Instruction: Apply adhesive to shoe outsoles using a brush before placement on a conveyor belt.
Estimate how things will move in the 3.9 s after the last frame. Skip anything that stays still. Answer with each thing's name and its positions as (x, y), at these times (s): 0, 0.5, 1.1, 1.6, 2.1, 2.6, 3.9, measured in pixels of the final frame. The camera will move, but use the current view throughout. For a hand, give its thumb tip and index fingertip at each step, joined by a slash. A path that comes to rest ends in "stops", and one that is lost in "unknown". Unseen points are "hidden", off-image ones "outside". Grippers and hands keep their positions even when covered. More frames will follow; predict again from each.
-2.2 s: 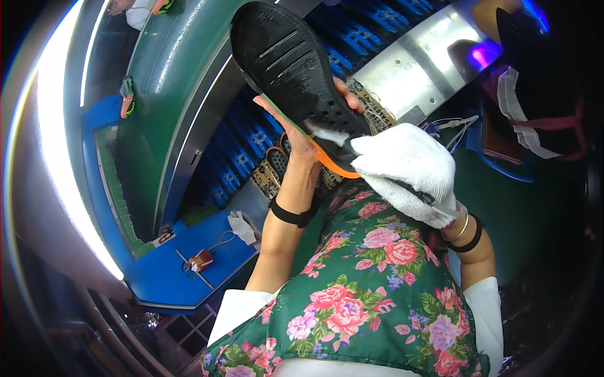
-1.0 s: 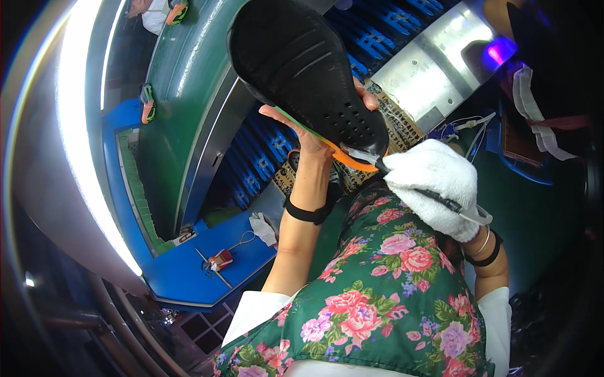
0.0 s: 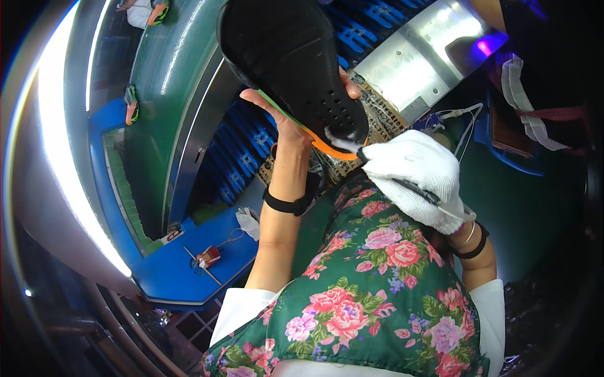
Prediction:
black outsole with orange and green rim: (294, 75) (360, 84) (365, 96) (369, 113) (367, 104) (373, 111) (342, 74)
glue brush with feed tube: (387, 172) (385, 195) (396, 176) (428, 139) (427, 138) (424, 111) (404, 151)
left hand: (227, 104)/(331, 65) (271, 70)/(361, 63) (318, 62)/(374, 85) (370, 121)/(381, 116) (322, 116)/(369, 100) (339, 117)/(396, 100) (305, 88)/(379, 54)
right hand: (383, 177)/(380, 166) (380, 203)/(369, 192) (390, 184)/(385, 174) (413, 141)/(410, 131) (419, 143)/(420, 139) (413, 126)/(402, 106) (404, 158)/(401, 149)

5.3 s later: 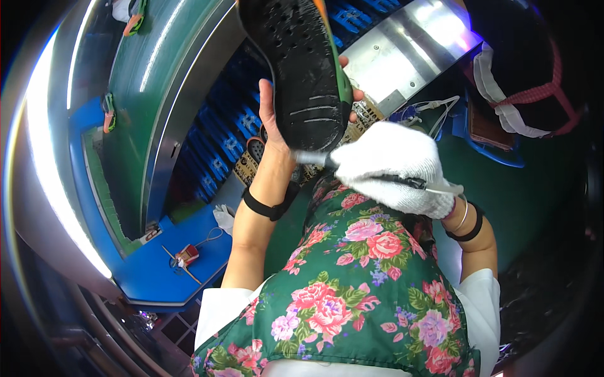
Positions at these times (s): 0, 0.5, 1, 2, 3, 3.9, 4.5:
black outsole with orange and green rim: (300, 71) (349, 78) (330, 60) (314, 63) (311, 81) hidden hidden
glue brush with feed tube: (363, 172) (356, 170) (358, 164) (359, 143) (372, 122) (470, 142) (470, 134)
left hand: (250, 78)/(331, 50) (291, 74)/(333, 73) (279, 61)/(343, 57) (285, 68)/(333, 59) (286, 86)/(325, 76) unknown
right hand: (354, 189)/(349, 178) (353, 185)/(338, 177) (349, 168)/(344, 160) (349, 153)/(345, 140) (357, 130)/(352, 115) (469, 146)/(474, 136) (466, 135)/(471, 127)

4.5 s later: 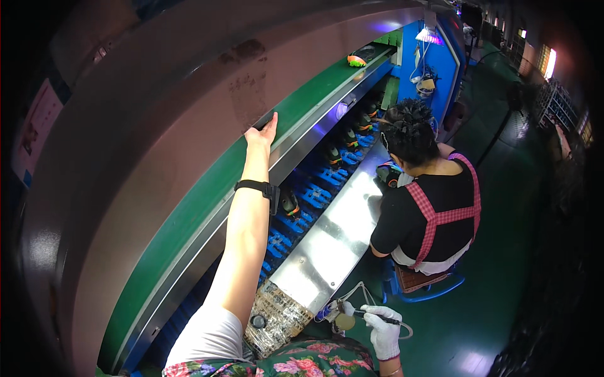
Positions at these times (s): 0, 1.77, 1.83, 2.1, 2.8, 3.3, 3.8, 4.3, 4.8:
black outsole with orange and green rim: hidden hidden hidden (245, 151) (243, 354) (248, 347) (235, 332) (233, 315) (244, 327)
glue brush with feed tube: (370, 315) (336, 302) (333, 304) (326, 311) (286, 305) (238, 328) (232, 329) (227, 338) (231, 331)
left hand: (233, 121)/(260, 113) (247, 110)/(237, 103) (239, 109)/(232, 104) (205, 158)/(196, 152) (219, 317)/(223, 317) (217, 334)/(252, 331) (198, 325)/(231, 310) (203, 330)/(232, 312) (212, 329)/(244, 310)
right hand: (367, 317)/(369, 310) (334, 305)/(332, 300) (331, 307)/(329, 303) (322, 313)/(320, 309) (289, 305)/(285, 300) (242, 332)/(236, 319) (233, 333)/(226, 325) (232, 341)/(219, 335) (233, 342)/(218, 333)

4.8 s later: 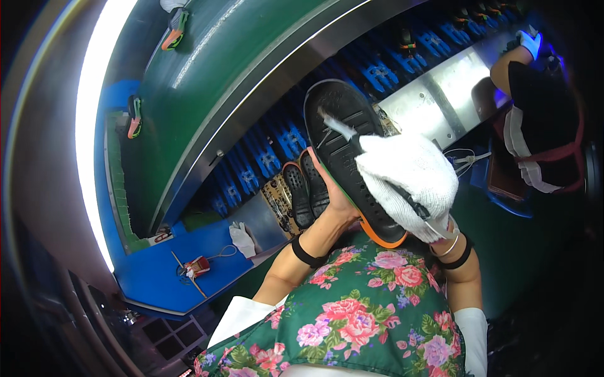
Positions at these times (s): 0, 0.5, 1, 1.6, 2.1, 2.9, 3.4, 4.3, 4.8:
black outsole with orange and green rim: (351, 162) (342, 140) (332, 148) (314, 137) (305, 135) (304, 124) (310, 119) (344, 126) (368, 139)
glue brush with feed tube: (376, 165) (361, 187) (371, 185) (369, 206) (372, 215) (381, 211) (373, 218) (380, 204) (369, 220)
left hand: (302, 160)/(357, 137) (295, 146)/(364, 134) (276, 139)/(353, 131) (257, 142)/(333, 116) (242, 151)/(324, 119) (239, 156)/(338, 125) (243, 143)/(343, 114) (275, 110)/(350, 88) (311, 100)/(375, 116)
right hand: (367, 185)/(355, 166) (362, 197)/(348, 187) (365, 198)/(359, 187) (365, 215)/(358, 204) (368, 220)/(364, 214) (377, 218)/(373, 209) (372, 226)/(369, 219) (376, 214)/(372, 204) (369, 228)/(356, 220)

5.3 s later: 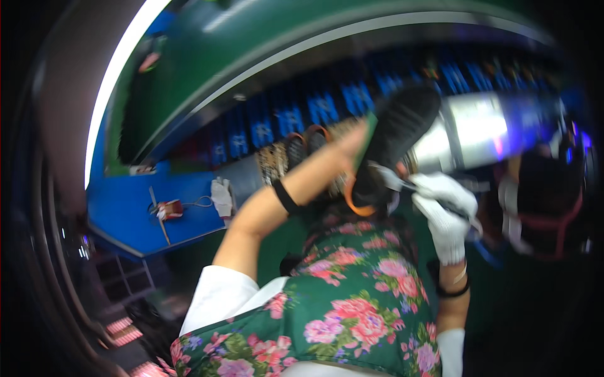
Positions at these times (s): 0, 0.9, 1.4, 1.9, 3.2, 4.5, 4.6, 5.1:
black outsole with orange and green rim: (389, 146) (362, 142) (358, 142) (372, 161) (380, 151) (379, 123) (376, 117) (388, 121)
glue brush with feed tube: (420, 190) (394, 166) (388, 179) (396, 201) (416, 196) (408, 228) (398, 223) (402, 231)
left hand: (378, 107)/(409, 135) (323, 139)/(359, 141) (334, 151)/(361, 145) (341, 154)/(396, 161) (358, 142)/(411, 145) (349, 114)/(418, 122) (342, 112)/(412, 117) (350, 109)/(423, 128)
right hand: (417, 200)/(418, 191) (380, 160)/(377, 152) (381, 186)/(381, 181) (393, 212)/(390, 202) (404, 207)/(408, 200) (396, 230)/(401, 222) (392, 231)/(392, 227) (393, 232)/(398, 225)

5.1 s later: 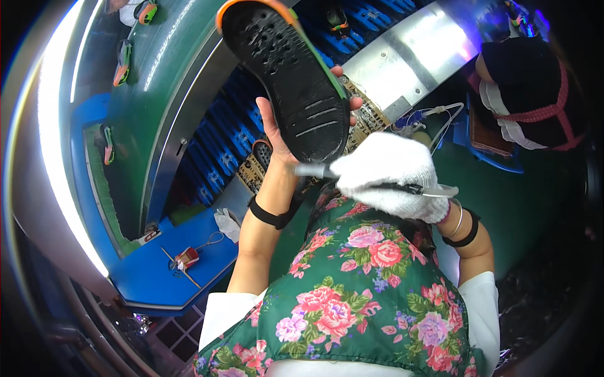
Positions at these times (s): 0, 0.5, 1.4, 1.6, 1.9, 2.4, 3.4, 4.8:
black outsole with orange and green rim: (291, 83) (329, 80) (347, 75) (335, 72) (326, 69) (345, 89) (339, 85) hidden
glue brush with feed tube: (359, 181) (355, 171) (357, 186) (353, 192) (351, 183) (397, 112) (395, 129) (448, 140)
left hand: (247, 95)/(335, 68) (268, 83)/(339, 74) (296, 81)/(339, 72) (276, 75)/(341, 58) (274, 74)/(338, 61) (305, 87)/(357, 83) (299, 86)/(346, 78) unknown
right hand: (352, 186)/(347, 176) (356, 184)/(343, 175) (357, 195)/(351, 188) (352, 195)/(347, 190) (348, 184)/(346, 174) (390, 112)/(382, 100) (378, 139)/(377, 127) (438, 140)/(439, 130)

